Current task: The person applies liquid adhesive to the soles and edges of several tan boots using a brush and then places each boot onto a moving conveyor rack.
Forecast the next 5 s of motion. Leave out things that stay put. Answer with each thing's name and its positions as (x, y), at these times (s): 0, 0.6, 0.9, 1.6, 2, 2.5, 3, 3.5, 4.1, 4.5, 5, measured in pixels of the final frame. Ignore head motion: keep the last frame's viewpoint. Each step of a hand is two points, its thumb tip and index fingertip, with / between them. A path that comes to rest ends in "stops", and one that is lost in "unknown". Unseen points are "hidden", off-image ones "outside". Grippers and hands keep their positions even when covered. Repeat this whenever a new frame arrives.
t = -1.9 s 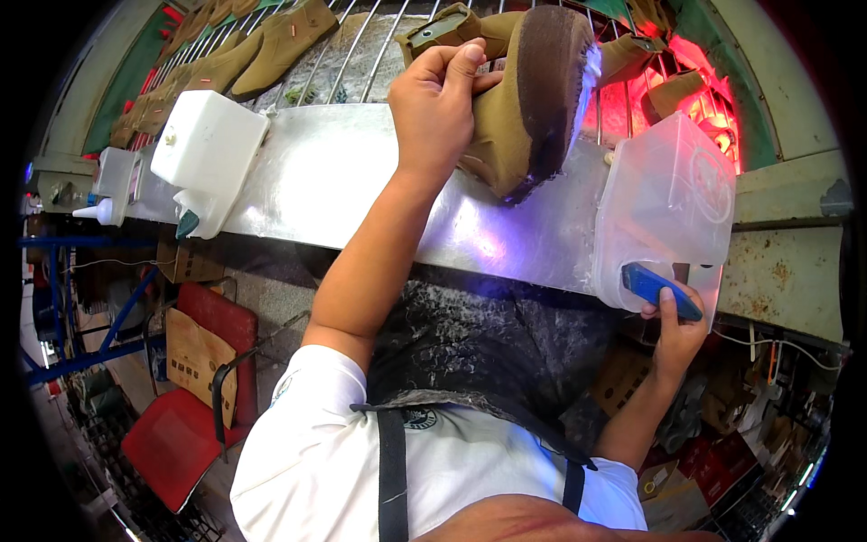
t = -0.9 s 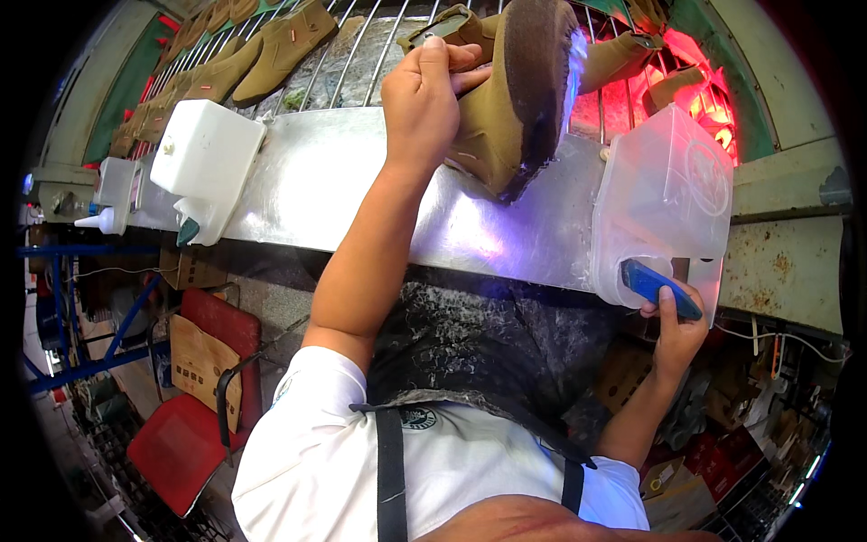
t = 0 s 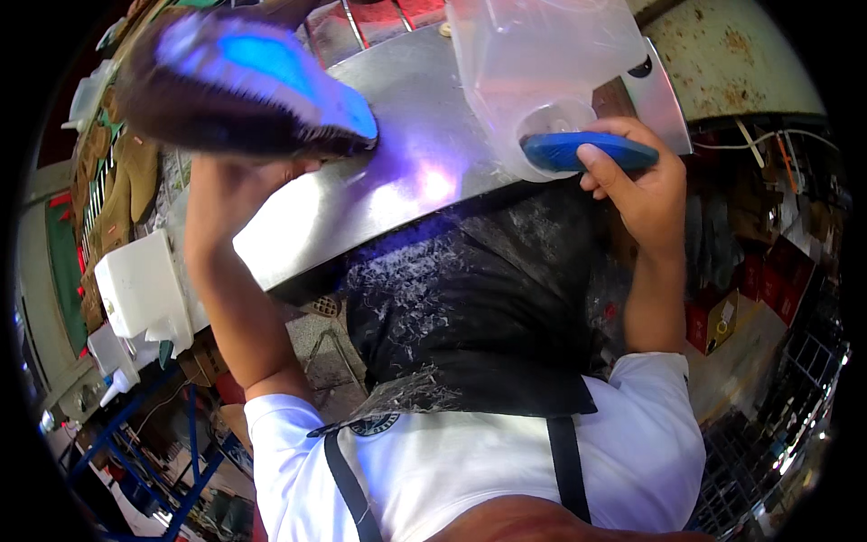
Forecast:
tan suede ankle boot: (244, 92) (262, 221) (327, 253) (341, 248) (343, 244) (341, 238) stops
blue-green glue brush: (589, 152) (585, 153) (605, 152) (443, 269) (440, 195) (448, 225) (447, 189) (446, 166) (442, 167) (441, 147) (432, 116)
left hand: (304, 165)/(284, 122) (201, 185)/(250, 142) (306, 229)/(275, 205) (320, 248)/(317, 229) (320, 250)/(320, 226) (327, 253)/(329, 224) (329, 256)/(332, 229) (330, 251)/(329, 245) (330, 258)/(335, 241) (329, 255)/(330, 232) (331, 258)/(332, 227)
right hand: (585, 149)/(584, 133) (587, 159)/(581, 137) (629, 146)/(617, 143) (463, 289)/(438, 252) (447, 218)/(437, 191) (451, 239)/(436, 213) (444, 199)/(432, 181) (444, 176)/(429, 157) (430, 183)/(425, 155) (435, 156)/(426, 132) (415, 127)/(419, 103)

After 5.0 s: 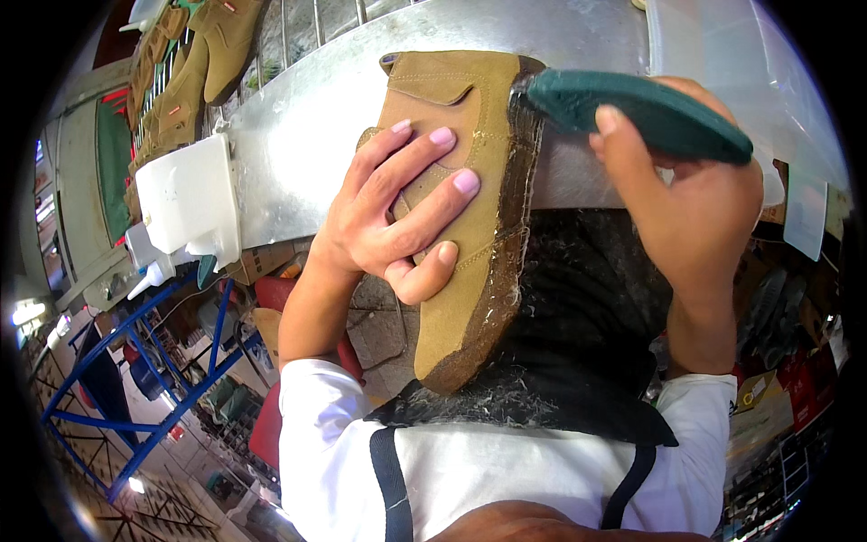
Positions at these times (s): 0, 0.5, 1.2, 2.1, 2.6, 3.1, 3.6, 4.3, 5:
tan suede ankle boot: (471, 210) (472, 209) (472, 213) (482, 227) (505, 240) (532, 253) (568, 249) (634, 200) (601, 211)
blue-green glue brush: (634, 112) (622, 186) (624, 193) (622, 323) (622, 400) (650, 446) (698, 480) hidden hidden
left hand: (449, 237)/(464, 202) (444, 229)/(461, 202) (444, 230)/(456, 182) (461, 213)/(485, 239) (469, 199)/(494, 219) (485, 199)/(523, 209) (495, 183)/(556, 157) (527, 151)/(596, 79) (503, 158)/(566, 93)
right hand: (611, 116)/(620, 86) (617, 205)/(612, 165) (621, 213)/(612, 178) (622, 338)/(612, 310) (616, 412)/(622, 381) (632, 458)/(654, 418) (663, 500)/(711, 457) unknown

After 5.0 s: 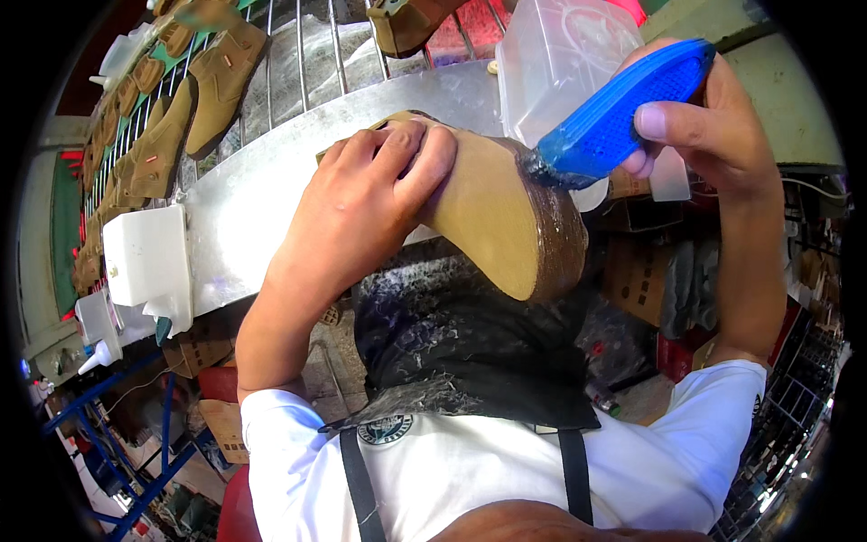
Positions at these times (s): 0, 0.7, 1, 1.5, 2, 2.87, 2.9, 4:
tan suede ankle boot: (481, 201) (490, 181) (492, 154) (486, 92) (451, 77) (411, 74) (411, 74) (385, 78)
blue-green glue brush: (620, 115) (698, 209) (691, 230) (649, 192) (606, 144) (584, 83) (580, 84) (506, 120)
left hand: (414, 184)/(446, 132) (421, 172)/(449, 115) (413, 162)/(444, 88) (416, 130)/(439, 48) (425, 123)/(422, 23) (400, 100)/(404, 3) (404, 98)/(408, 1) (391, 89)/(390, 4)
right hand: (647, 116)/(616, 87) (700, 235)/(688, 177) (693, 238)/(699, 185) (666, 220)/(660, 160) (618, 170)/(601, 109) (587, 85)/(578, 39) (594, 88)/(580, 40) (521, 125)/(509, 90)

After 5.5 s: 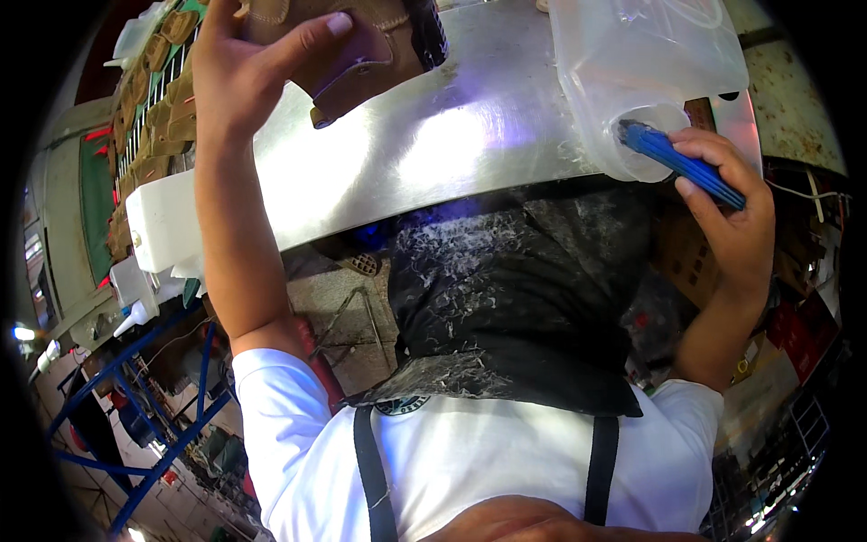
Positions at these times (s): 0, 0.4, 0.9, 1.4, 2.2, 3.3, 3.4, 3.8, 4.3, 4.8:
tan suede ankle boot: (363, 41) (335, 43) (334, 151) (405, 179) (449, 191) (445, 190) (438, 189) (444, 194) (438, 187) (438, 181)
blue-green glue brush: (680, 163) (686, 153) (675, 154) (674, 158) (590, 249) (635, 187) (618, 229) (657, 157) (592, 302) (603, 238)
left hand: (368, 5)/outside outside (282, 169)/(276, 107) (379, 210)/(364, 108) (423, 228)/(418, 102) (416, 253)/(410, 104) (413, 251)/(405, 106) (420, 253)/(413, 106) (409, 227)/(402, 99) (415, 220)/(405, 89)
right hand: (686, 173)/(687, 148) (684, 152)/(692, 134) (677, 154)/(674, 136) (684, 149)/(676, 144) (601, 287)/(596, 219) (635, 207)/(630, 148) (610, 248)/(608, 189) (648, 189)/(644, 146) (588, 317)/(585, 267) (607, 263)/(601, 209)

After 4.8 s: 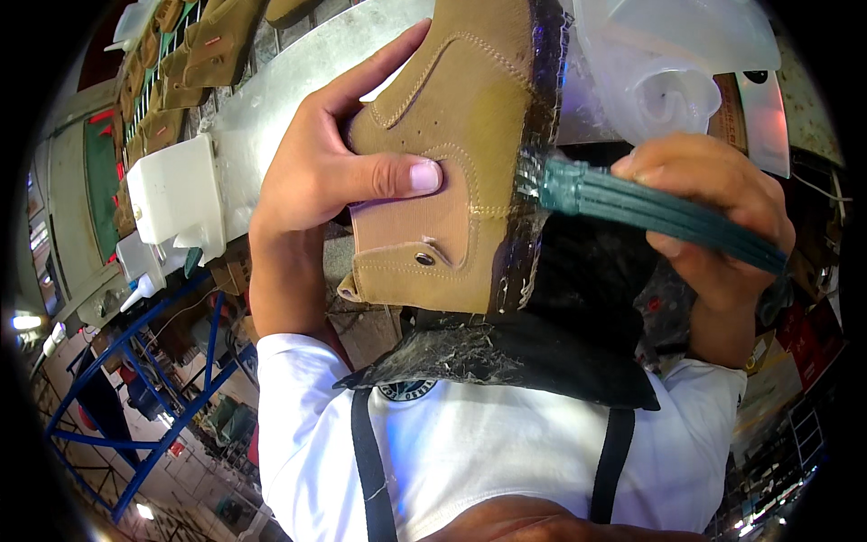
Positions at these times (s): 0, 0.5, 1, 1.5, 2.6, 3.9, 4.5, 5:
tan suede ankle boot: (463, 135) (462, 123) (457, 131) (423, 119) (382, 179) hidden (362, 186) (360, 194)
blue-green glue brush: (653, 210) (632, 280) (653, 295) (686, 307) (828, 298) hidden hidden hidden
left hand: (437, 178)/(425, 38) (440, 150)/(425, 39) (418, 110)/(418, 43) (358, 55)/(400, 52) (342, 192)/(435, 189) unknown
right hand: (656, 238)/(651, 176) (621, 300)/(633, 245) (666, 329)/(656, 250) (677, 320)/(671, 239) unknown

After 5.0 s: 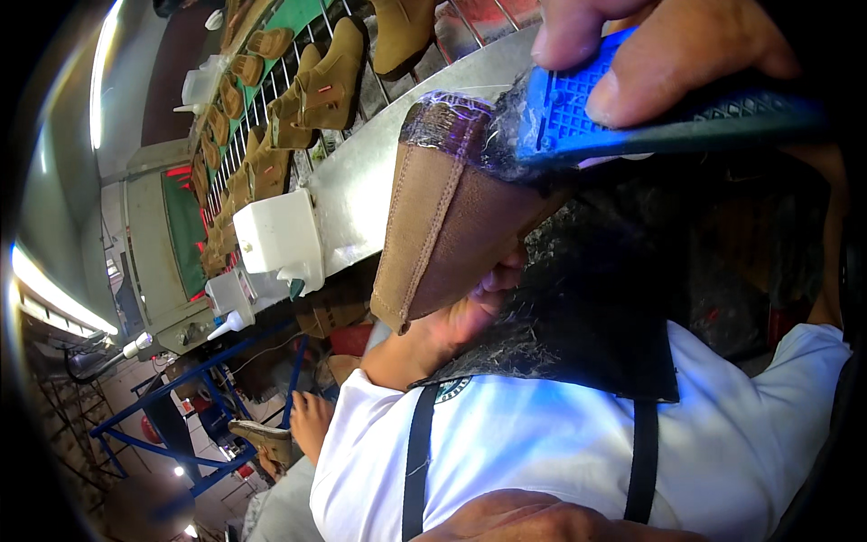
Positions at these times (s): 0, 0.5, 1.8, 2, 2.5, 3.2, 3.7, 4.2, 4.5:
tan suede ankle boot: (458, 203) (469, 221) (473, 236) (462, 233) (463, 238) (421, 179) (421, 181) (425, 173) (430, 173)
blue-green glue brush: (657, 115) (610, 134) (618, 146) (619, 148) (621, 178) (520, 128) (523, 120) (542, 145) (537, 79)
left hand: (460, 217)/(513, 212) (492, 232)/(529, 235) (471, 242)/(523, 248) (472, 246)/(517, 252) (489, 245)/(524, 253) (384, 196)/(374, 113) (401, 205)/(369, 115) (408, 205)/(374, 114) (419, 212)/(384, 116)
right hand: (646, 126)/(596, 105) (624, 162)/(588, 154) (583, 131)/(528, 100) (536, 161)/(493, 125) (626, 209)/(564, 158) (544, 148)/(520, 125) (531, 147)/(512, 100) (546, 162)/(531, 133) (547, 92)/(523, 61)

